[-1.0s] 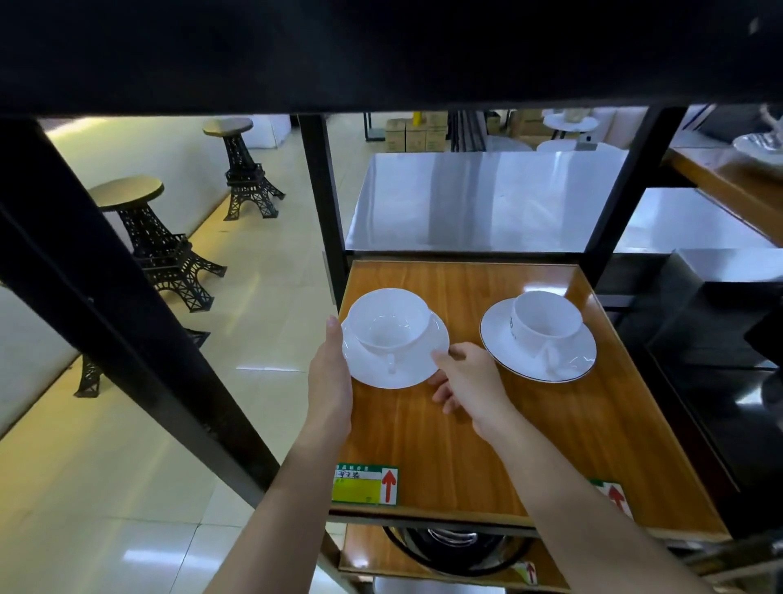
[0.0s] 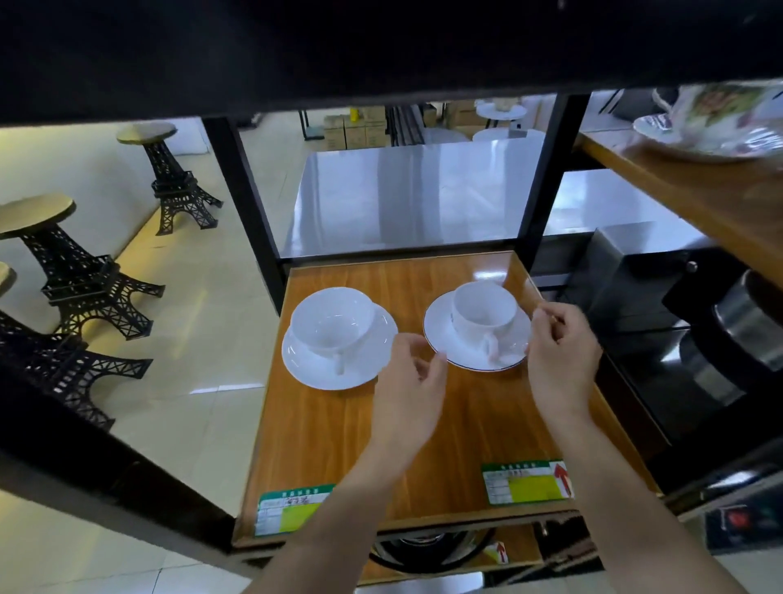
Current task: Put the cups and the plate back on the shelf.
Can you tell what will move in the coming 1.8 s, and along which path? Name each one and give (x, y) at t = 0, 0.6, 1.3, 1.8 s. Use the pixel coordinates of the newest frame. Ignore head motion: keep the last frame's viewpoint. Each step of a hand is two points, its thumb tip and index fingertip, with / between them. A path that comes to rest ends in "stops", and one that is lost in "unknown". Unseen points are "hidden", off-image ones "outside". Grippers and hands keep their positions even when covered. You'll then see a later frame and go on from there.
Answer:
left hand: (444, 348)/(432, 338) (468, 355)/(431, 323) (474, 376)/(441, 324) (469, 356)/(439, 326)
right hand: (540, 309)/(532, 304) (525, 335)/(528, 319) (541, 336)/(538, 326) (537, 328)/(547, 320)

